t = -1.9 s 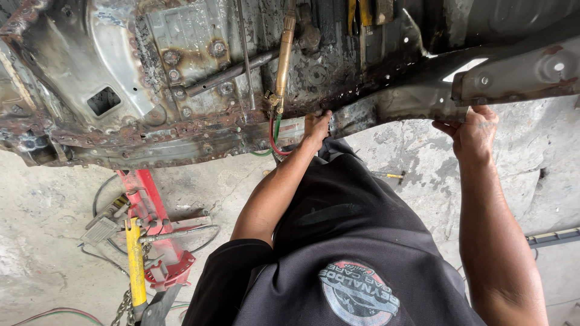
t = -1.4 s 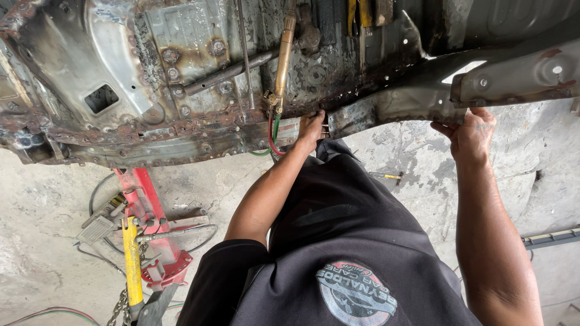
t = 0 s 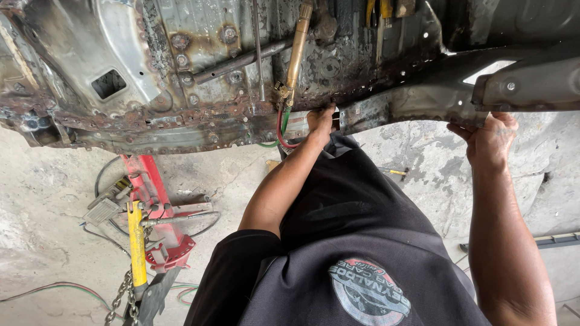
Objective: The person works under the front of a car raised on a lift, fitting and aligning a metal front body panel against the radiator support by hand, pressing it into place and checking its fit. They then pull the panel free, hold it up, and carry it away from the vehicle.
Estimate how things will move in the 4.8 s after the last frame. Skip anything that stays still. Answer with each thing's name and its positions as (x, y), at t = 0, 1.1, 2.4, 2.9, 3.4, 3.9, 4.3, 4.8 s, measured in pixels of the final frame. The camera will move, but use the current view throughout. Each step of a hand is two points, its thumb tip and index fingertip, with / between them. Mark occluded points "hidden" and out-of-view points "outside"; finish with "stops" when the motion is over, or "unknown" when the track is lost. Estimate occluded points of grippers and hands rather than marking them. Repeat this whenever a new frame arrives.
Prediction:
left hand: (337, 97)/(334, 100) (349, 103)/(343, 121) (349, 103)/(341, 116) stops

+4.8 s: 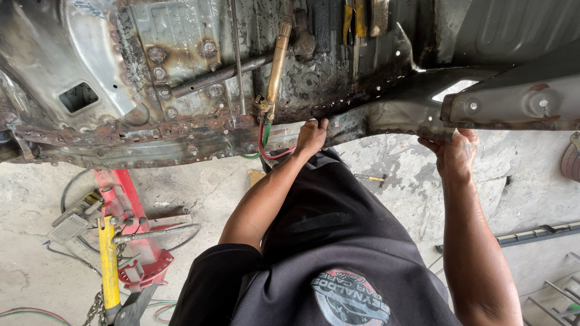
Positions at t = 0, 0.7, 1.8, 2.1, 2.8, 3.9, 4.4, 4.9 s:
curved gray sheet-metal body panel with rectangular cutout: (397, 109) (397, 110) (396, 107) (395, 106) (396, 105) (382, 113) (375, 128) (351, 109)
left hand: (329, 115)/(321, 126) (329, 115)/(321, 126) (329, 114)/(323, 127) (328, 114)/(322, 123) (327, 111)/(324, 116) (317, 109)/(317, 120) (289, 112)/(287, 114) (282, 101)/(269, 110)
right hand: (447, 125)/(440, 116) (447, 124)/(441, 117) (446, 120)/(439, 112) (445, 119)/(440, 110) (443, 123)/(448, 103) (432, 117)/(430, 112) (410, 160)/(409, 150) (375, 152)/(367, 140)

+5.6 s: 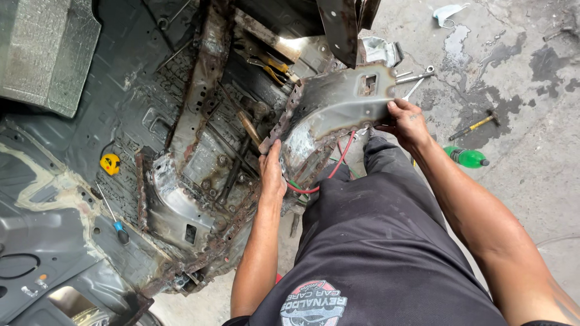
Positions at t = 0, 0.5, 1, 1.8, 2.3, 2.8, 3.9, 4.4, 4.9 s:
curved gray sheet-metal body panel with rectangular cutout: (330, 105) (340, 107) (372, 103) (419, 93) (423, 89) (412, 106) (394, 147) (464, 135) (519, 152)
left hand: (276, 142)/(278, 140) (299, 150)/(301, 142) (327, 147)/(327, 137) (355, 126)/(359, 119) (362, 124)/(364, 117) (349, 130)/(352, 126) (347, 162)/(347, 159) (400, 138)/(400, 136) (469, 130)/(470, 131)
right hand: (392, 104)/(382, 101) (394, 115)/(386, 113) (433, 110)/(424, 113) (475, 116)/(467, 120) (479, 117)/(465, 117) (473, 123)/(464, 125) (435, 175)/(429, 174) (504, 172)/(490, 166) (538, 205)/(532, 203)

